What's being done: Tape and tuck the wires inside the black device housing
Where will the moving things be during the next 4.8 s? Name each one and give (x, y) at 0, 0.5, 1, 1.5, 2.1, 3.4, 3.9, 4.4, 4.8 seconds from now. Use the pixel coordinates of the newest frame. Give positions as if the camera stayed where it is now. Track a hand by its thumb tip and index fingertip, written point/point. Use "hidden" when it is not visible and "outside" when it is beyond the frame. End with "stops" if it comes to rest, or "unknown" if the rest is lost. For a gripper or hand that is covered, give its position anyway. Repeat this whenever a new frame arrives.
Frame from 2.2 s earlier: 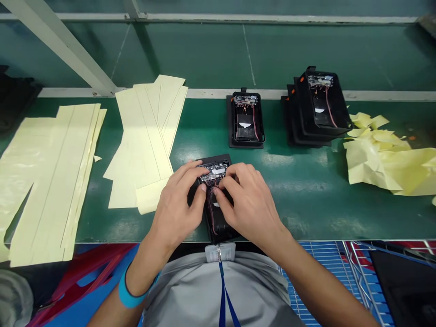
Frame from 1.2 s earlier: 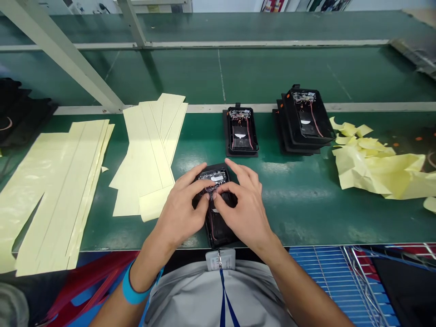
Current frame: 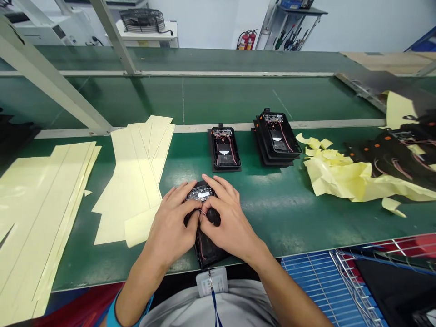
black device housing with circuit board and wires: (206, 223) (207, 222) (209, 222) (206, 221) (203, 221) (199, 227) stops
left hand: (195, 207)/(205, 207) (195, 210)/(204, 212) (196, 208)/(203, 209) (197, 225)/(192, 189) (215, 263)/(203, 223) (203, 257)/(193, 217) (201, 254)/(192, 217) (201, 254)/(193, 214) (202, 254)/(193, 212)
right hand: (205, 214)/(205, 217) (205, 215)/(203, 217) (200, 218)/(201, 220) (201, 212)/(204, 217) (203, 214)/(202, 220) (195, 215)/(199, 223) (194, 214)/(197, 220) (193, 213)/(196, 216) (193, 211)/(195, 214)

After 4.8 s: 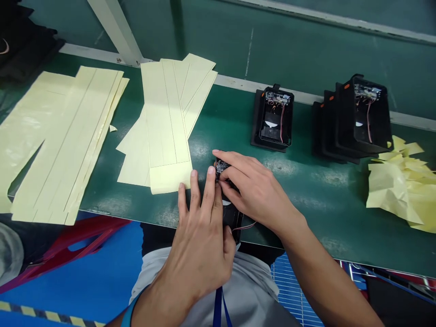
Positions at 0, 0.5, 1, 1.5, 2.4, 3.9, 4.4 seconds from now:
left hand: (222, 223)/(223, 180) (229, 222)/(222, 185) (225, 220)/(219, 188) (228, 222)/(221, 190) (226, 223)/(219, 190) (226, 219)/(222, 184) (226, 228)/(221, 190)

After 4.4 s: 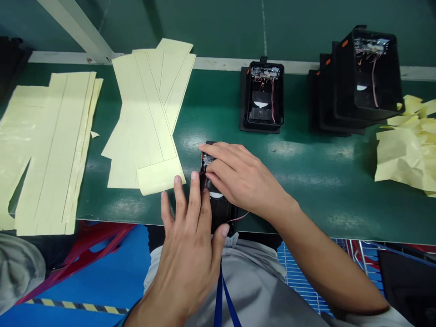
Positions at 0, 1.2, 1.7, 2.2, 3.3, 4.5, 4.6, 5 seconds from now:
left hand: (220, 221)/(210, 183) (223, 207)/(212, 173) (218, 203)/(209, 170) (217, 210)/(218, 171) (222, 216)/(222, 177) (213, 179)/(220, 178) stops
right hand: (211, 173)/(210, 175) (215, 173)/(210, 175) (213, 170)/(209, 173) (225, 178)/(229, 188) (227, 177)/(224, 193) (227, 182)/(221, 191) stops

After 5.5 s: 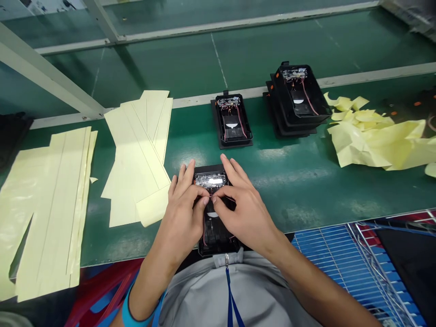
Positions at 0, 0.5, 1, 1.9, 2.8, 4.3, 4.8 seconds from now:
left hand: (203, 195)/(208, 199) (203, 197)/(208, 200) (202, 198)/(205, 201) (198, 189)/(206, 174) (199, 190)/(205, 186) (199, 194)/(203, 174) (198, 193)/(203, 174)
right hand: (217, 197)/(214, 207) (214, 191)/(212, 204) (213, 194)/(212, 202) (215, 189)/(207, 192) (215, 193)/(208, 195) (211, 190)/(208, 191) (210, 191)/(208, 193)

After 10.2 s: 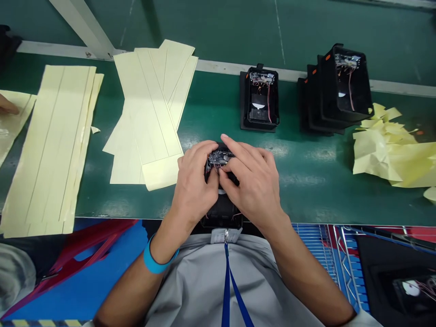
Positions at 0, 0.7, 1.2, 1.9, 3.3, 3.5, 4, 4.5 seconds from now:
right hand: (225, 167)/(228, 176) (223, 166)/(227, 174) (226, 168)/(227, 174) (227, 168)/(224, 168) (228, 167)/(229, 173) (227, 167)/(228, 171) (227, 168)/(226, 173) (232, 179)/(225, 171)

